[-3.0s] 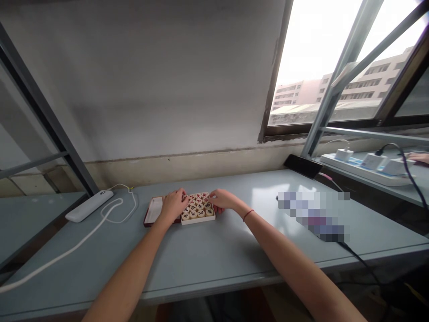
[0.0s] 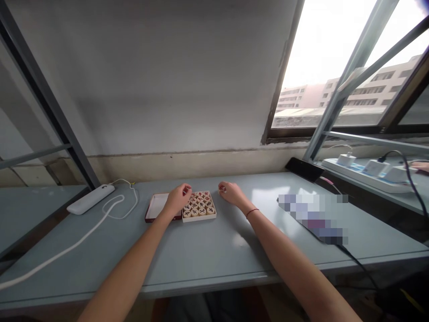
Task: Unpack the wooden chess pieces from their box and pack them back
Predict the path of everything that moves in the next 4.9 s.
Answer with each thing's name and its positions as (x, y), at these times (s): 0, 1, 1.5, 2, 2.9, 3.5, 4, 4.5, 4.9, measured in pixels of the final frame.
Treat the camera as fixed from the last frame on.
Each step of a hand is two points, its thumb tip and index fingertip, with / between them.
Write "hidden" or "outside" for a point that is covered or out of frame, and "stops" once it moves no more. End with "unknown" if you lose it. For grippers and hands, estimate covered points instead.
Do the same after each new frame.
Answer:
round wooden chess piece: hidden hidden hidden (208, 193) (220, 180) (224, 187) stops
round wooden chess piece: hidden hidden hidden (191, 195) (194, 182) (198, 188) (226, 185) (225, 186) hidden
left hand: (191, 190)/(192, 190) (188, 193)/(189, 194) (188, 195)/(189, 196) (193, 194)/(192, 200) (195, 185)/(194, 183) (198, 188)/(197, 185) (185, 194)/(186, 191) (182, 196)/(186, 193) (194, 192)/(193, 202)
right hand: (223, 191)/(219, 189) (219, 188)/(219, 182) (219, 188)/(218, 183) (206, 191)/(209, 194) (219, 183)/(217, 177) (200, 195)/(195, 186) (228, 187)/(227, 185) (226, 188)/(225, 185) (214, 188)/(212, 190)

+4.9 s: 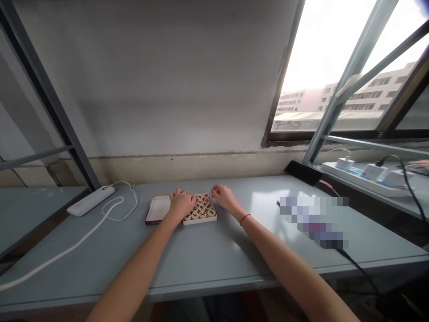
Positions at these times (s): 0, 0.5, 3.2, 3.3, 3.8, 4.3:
round wooden chess piece: hidden (211, 193) (232, 187) stops
right hand: (214, 190)/(212, 192) (211, 194)/(208, 192) (231, 189)/(231, 187) (231, 189)/(231, 187) (213, 194)/(210, 194) (207, 194)/(204, 187)

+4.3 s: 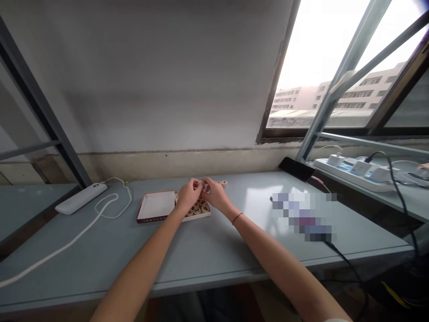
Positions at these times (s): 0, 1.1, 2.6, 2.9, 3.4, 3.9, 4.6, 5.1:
round wooden chess piece: hidden hidden hidden hidden hidden (189, 198) (200, 186) (213, 187)
round wooden chess piece: hidden hidden hidden hidden hidden (183, 197) (195, 184) (192, 182)
left hand: (202, 183)/(201, 186) (197, 183)/(194, 181) (177, 194)/(176, 192) (183, 195)/(178, 203) (182, 199)/(180, 202) (185, 202)/(185, 202) (196, 183)/(196, 183) (196, 183)/(193, 180)
right hand: (202, 191)/(199, 184) (201, 189)/(199, 184) (230, 182)/(230, 178) (205, 187)/(205, 194) (201, 191)/(207, 201) (192, 199)/(189, 203) (199, 186)/(199, 183) (212, 187)/(214, 191)

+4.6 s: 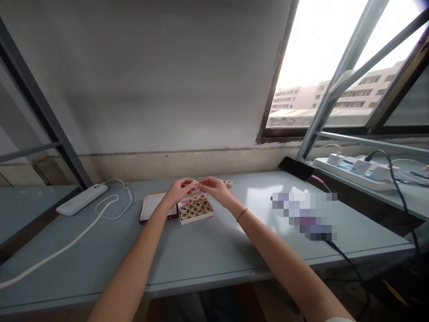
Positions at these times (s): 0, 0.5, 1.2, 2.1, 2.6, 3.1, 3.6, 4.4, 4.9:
round wooden chess piece: (200, 186) (213, 187) stops
round wooden chess piece: (195, 184) (193, 182) (194, 195) (195, 196) (195, 196) hidden hidden hidden hidden
round wooden chess piece: hidden hidden hidden hidden hidden (203, 195) (203, 196) (222, 189) (221, 190)
round wooden chess piece: hidden hidden hidden hidden hidden hidden (190, 196) (191, 187) (210, 183)
left hand: (196, 183)/(196, 183) (196, 184)/(194, 180) (196, 194)/(195, 200) (197, 196)/(198, 198) (196, 196)/(198, 200) (190, 195)/(194, 197) (192, 196)/(191, 199) (194, 190)/(195, 184) (202, 187)/(203, 182)
right hand: (200, 186)/(200, 184) (212, 187)/(214, 191) (218, 189)/(222, 195) (213, 192)/(217, 192) (216, 192)/(219, 188) (203, 194)/(200, 198) (203, 194)/(202, 197) (223, 189)/(227, 192) (211, 183)/(215, 190)

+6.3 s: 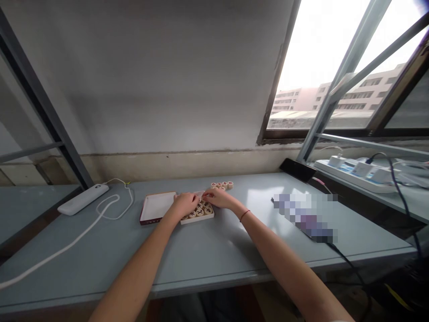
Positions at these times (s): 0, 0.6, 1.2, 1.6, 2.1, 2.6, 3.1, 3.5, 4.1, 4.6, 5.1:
round wooden chess piece: (204, 197) (207, 186) (229, 189) stops
round wooden chess piece: (198, 198) (200, 186) (196, 183) (200, 187) (216, 183) (230, 187) stops
round wooden chess piece: hidden hidden hidden hidden hidden hidden hidden hidden (207, 194) (228, 179) (233, 188)
round wooden chess piece: hidden hidden hidden hidden hidden hidden hidden hidden (201, 198) (201, 187) (202, 189)
left hand: (198, 197)/(197, 203) (200, 183)/(201, 185) (198, 188)/(197, 180) (203, 191)/(202, 184) (208, 194)/(207, 184) (205, 193)/(206, 189) (203, 194)/(204, 192) (202, 196)/(202, 195) (206, 197)/(204, 201) (203, 189)/(203, 188) (203, 192)/(203, 186)
right hand: (204, 198)/(202, 200) (209, 185)/(209, 190) (227, 189)/(236, 194) (226, 189)/(235, 194) (218, 184)/(224, 190) (229, 189)/(235, 195) (226, 193)/(231, 195) (223, 194)/(229, 196) (211, 200)/(204, 200) (226, 180)/(229, 186) (233, 188)/(240, 194)

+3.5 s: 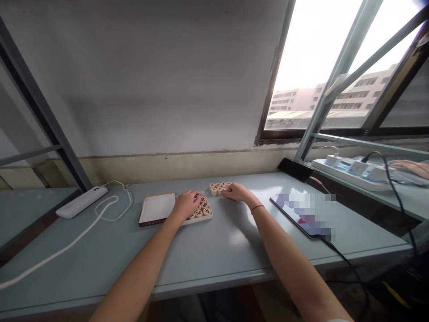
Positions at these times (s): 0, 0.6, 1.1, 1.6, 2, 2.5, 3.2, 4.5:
round wooden chess piece: hidden (206, 195) (226, 180) (232, 189) hidden hidden (231, 191) (231, 191)
round wooden chess piece: hidden (200, 199) (199, 189) (200, 190) (205, 191) (211, 190) (233, 187) (231, 188)
left hand: (200, 197)/(201, 196) (204, 198)/(203, 202) (202, 190)/(201, 189) (202, 193)/(202, 187) (207, 194)/(206, 188) (210, 196)/(211, 188) (205, 195)/(208, 193) (185, 206)/(184, 212)
right hand: (222, 194)/(228, 196) (210, 201)/(203, 201) (224, 180)/(227, 186) (232, 189)/(238, 195) (213, 187)/(218, 194) (214, 188)/(215, 194) (232, 188)/(238, 193) (202, 201)/(211, 207)

